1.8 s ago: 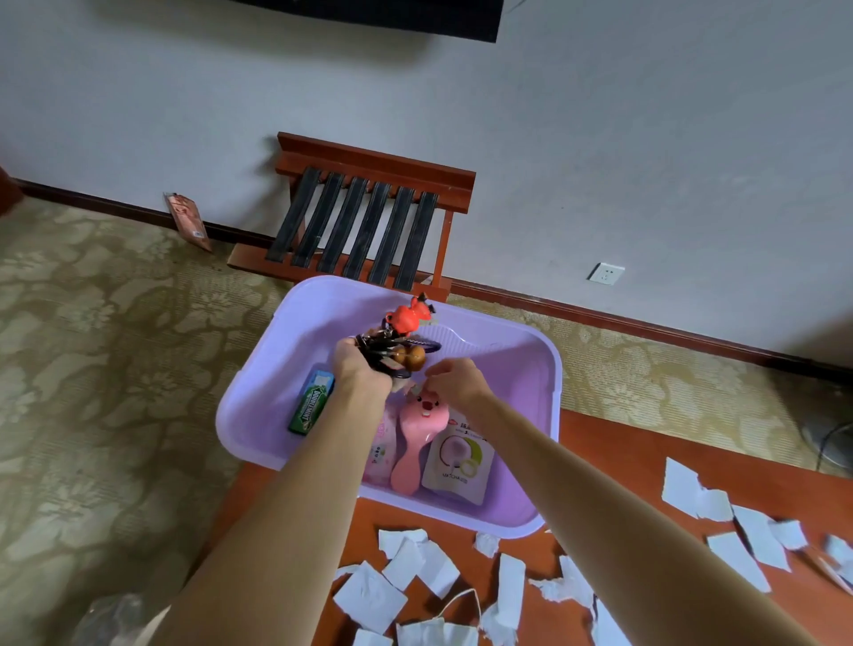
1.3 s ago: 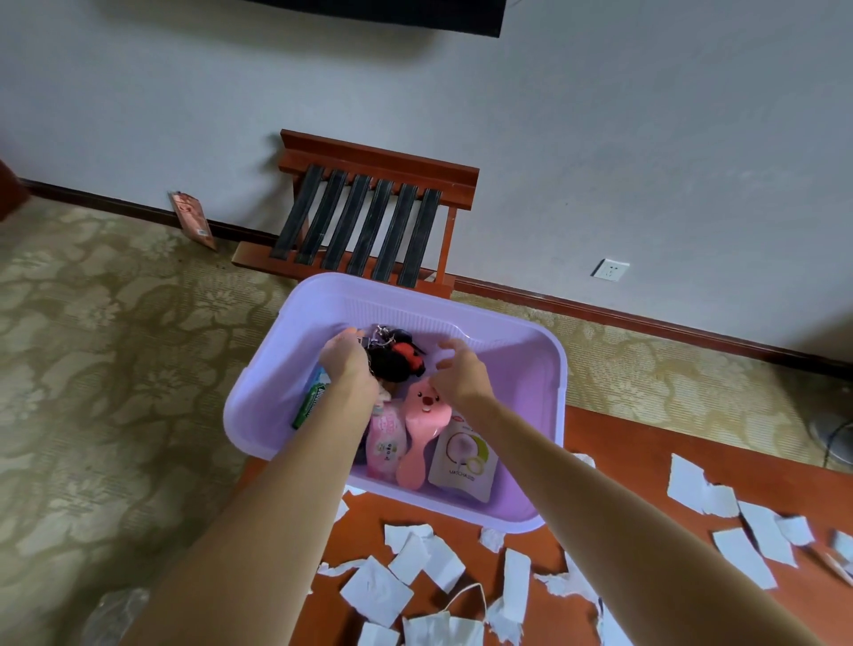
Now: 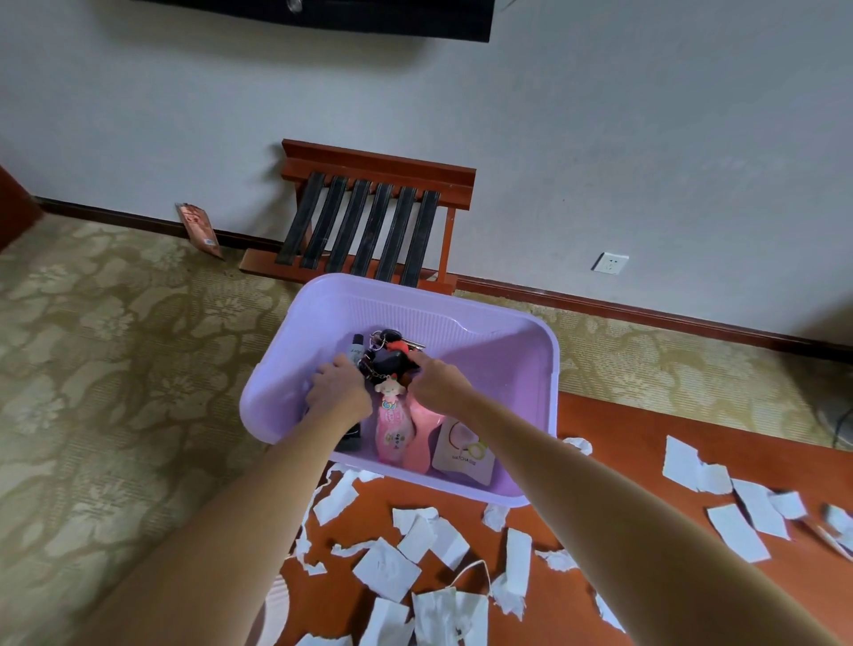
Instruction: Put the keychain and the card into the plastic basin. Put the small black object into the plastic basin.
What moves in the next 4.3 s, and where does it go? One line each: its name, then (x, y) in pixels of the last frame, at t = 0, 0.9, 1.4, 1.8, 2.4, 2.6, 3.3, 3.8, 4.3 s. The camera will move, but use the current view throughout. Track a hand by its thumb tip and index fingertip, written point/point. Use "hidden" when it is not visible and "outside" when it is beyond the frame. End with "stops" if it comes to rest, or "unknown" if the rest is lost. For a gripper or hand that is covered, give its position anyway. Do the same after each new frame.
small black object with tag: hidden hidden outside outside outside outside outside outside (548, 409)
left hand: (362, 405)/(335, 368) (658, 391)/(652, 381) outside outside outside outside outside outside (545, 368)/(562, 376)
right hand: (416, 378)/(406, 352) (818, 464)/(780, 434) outside outside outside outside outside outside (561, 468)/(541, 445)

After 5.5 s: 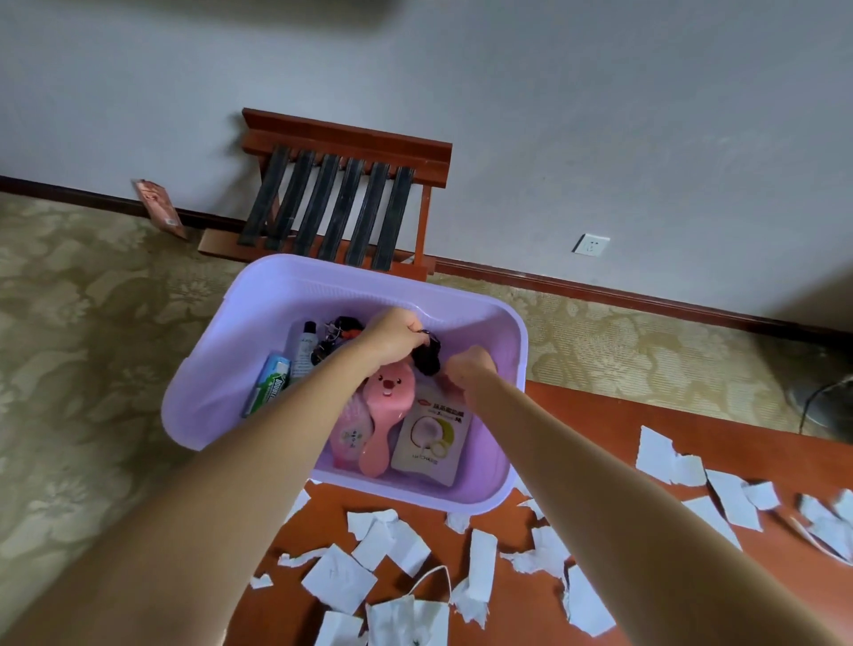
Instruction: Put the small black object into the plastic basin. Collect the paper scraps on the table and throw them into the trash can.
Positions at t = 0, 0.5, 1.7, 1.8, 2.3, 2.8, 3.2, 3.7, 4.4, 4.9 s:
left hand: (424, 335)/(421, 347) (395, 330)/(399, 330) (385, 324)/(386, 326) (393, 320)/(393, 323) (420, 413)/(435, 415) outside outside outside outside outside
right hand: (448, 365)/(445, 364) (444, 372)/(434, 372) (455, 363)/(457, 348) (458, 365)/(459, 346) (544, 425)/(521, 404) outside outside outside outside outside

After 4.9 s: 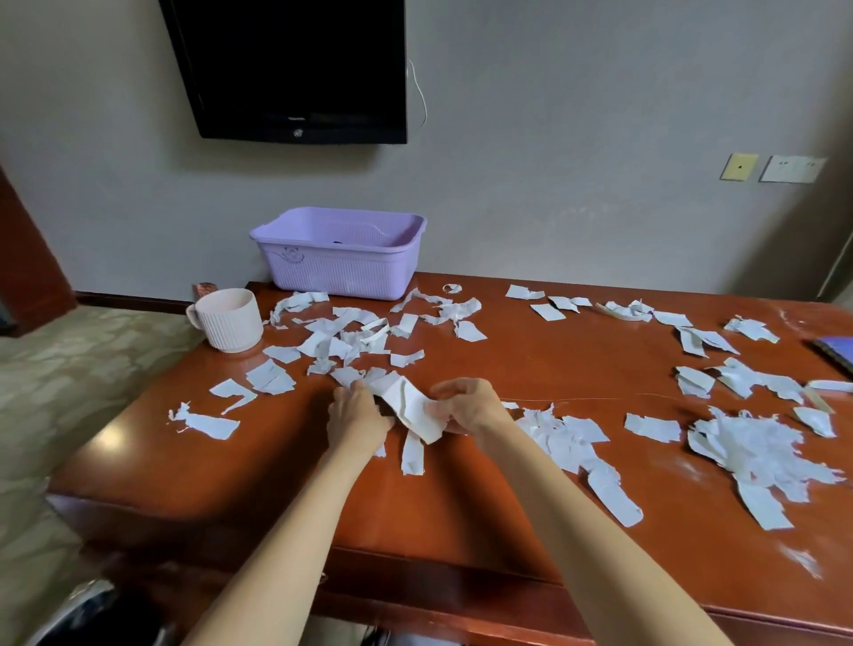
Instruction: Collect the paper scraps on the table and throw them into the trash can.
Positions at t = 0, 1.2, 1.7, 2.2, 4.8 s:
bunch of white paper scraps: (381, 386) (358, 388) (366, 369) (360, 378) hidden
bunch of white paper scraps: (420, 412) (390, 389) (393, 375) (386, 377) hidden
left hand: (384, 413)/(361, 386) (349, 382)/(353, 397) (346, 369)/(348, 369) (367, 351)/(364, 342) outside
right hand: (434, 409)/(431, 394) (393, 392)/(405, 378) (390, 376)/(404, 347) (380, 377)/(383, 355) (40, 580)/(46, 585)

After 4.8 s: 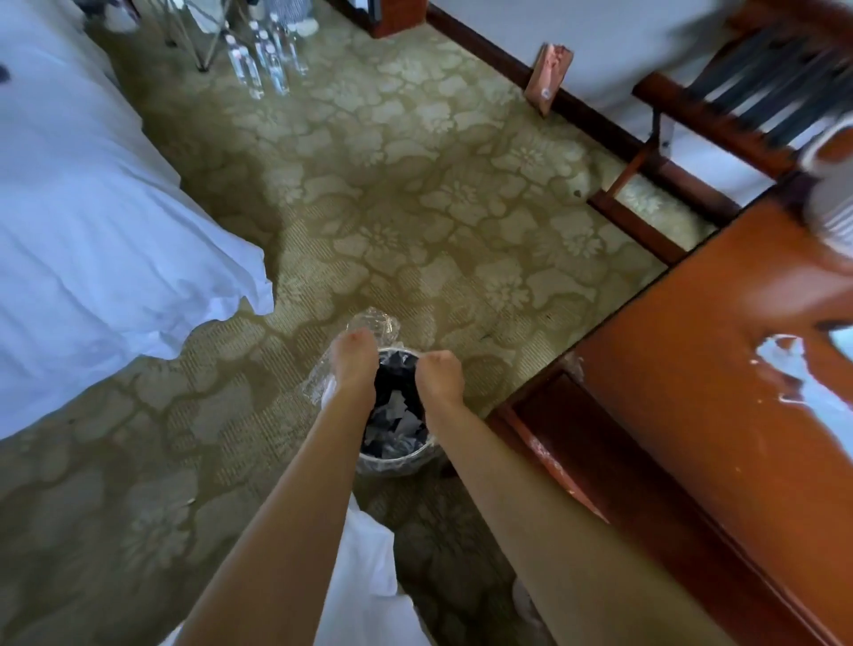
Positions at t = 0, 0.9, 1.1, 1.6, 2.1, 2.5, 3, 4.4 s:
bunch of white paper scraps: outside outside outside outside outside (840, 378) outside outside
left hand: (368, 339)/(374, 336) outside outside outside outside (823, 386)/(838, 318) (843, 395)/outside outside
right hand: (423, 364)/(417, 362) outside outside outside outside outside outside outside

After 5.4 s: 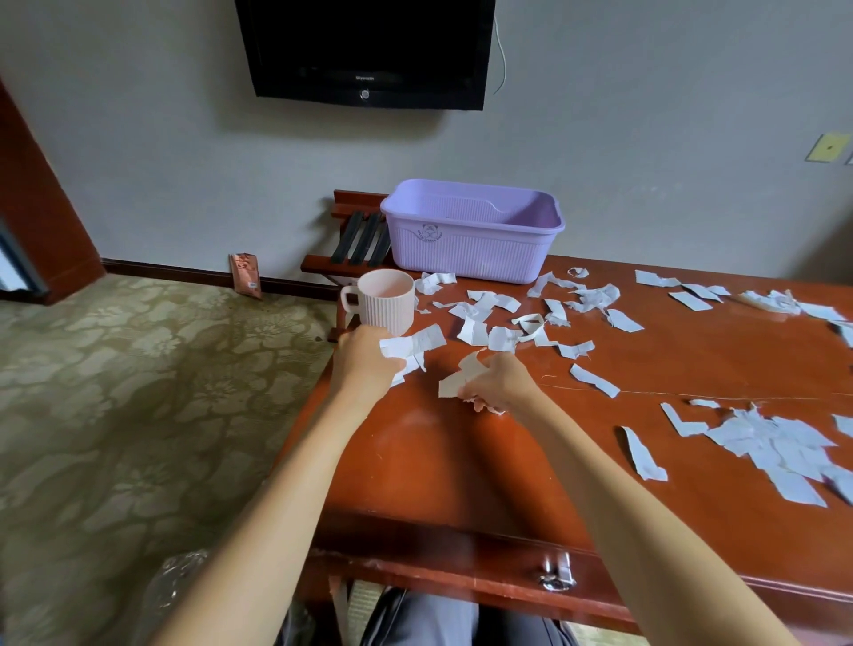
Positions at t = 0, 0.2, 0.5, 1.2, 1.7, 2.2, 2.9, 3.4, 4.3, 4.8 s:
bunch of white paper scraps: (409, 350) (383, 338) (214, 370) (165, 597) outside hidden hidden hidden hidden hidden
bunch of white paper scraps: (467, 380) (434, 356) (251, 381) (211, 585) (207, 621) hidden hidden hidden hidden hidden
bunch of white paper scraps: hidden hidden (451, 332) (451, 332) (451, 332) (451, 332) (451, 332) (479, 311) (509, 329) (488, 303)
bunch of white paper scraps: hidden hidden (505, 333) (505, 333) (505, 333) (505, 333) (505, 333) (533, 322) (538, 331) (533, 307)
left hand: (394, 355)/(381, 338) (365, 339)/(360, 340) (189, 389)/(186, 408) (148, 609)/(134, 611) outside (144, 593)/(155, 595) (268, 313)/(289, 306) (489, 329)/(462, 304) (508, 344)/(484, 300) (482, 313)/(457, 297)
right hand: (460, 396)/(476, 378) (429, 366)/(433, 360) (248, 401)/(255, 411) (213, 597)/(233, 571) (211, 615)/(216, 622) (201, 568)/(213, 568) (338, 330)/(323, 325) (525, 334)/(534, 318) (530, 338)/(541, 334) (519, 323)/(529, 311)

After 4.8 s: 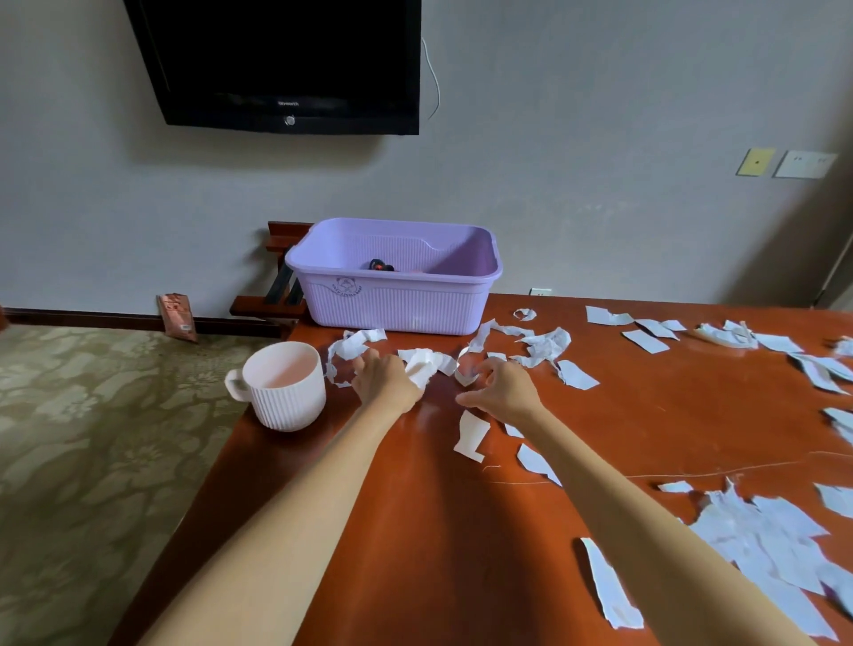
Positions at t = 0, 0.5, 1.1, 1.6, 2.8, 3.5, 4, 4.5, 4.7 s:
bunch of white paper scraps: (420, 369) (412, 356) (400, 332) (420, 391) (265, 446) outside outside hidden hidden
bunch of white paper scraps: (471, 373) (454, 332) (448, 355) (481, 379) (334, 489) outside outside hidden hidden
left hand: (414, 380)/(385, 361) (408, 368)/(384, 349) (400, 351)/(382, 340) (427, 403)/(386, 356) (259, 450)/(258, 433) outside outside outside outside
right hand: (456, 392)/(468, 375) (454, 337)/(453, 345) (436, 358)/(447, 348) (486, 370)/(490, 358) (351, 455)/(354, 459) outside outside outside outside

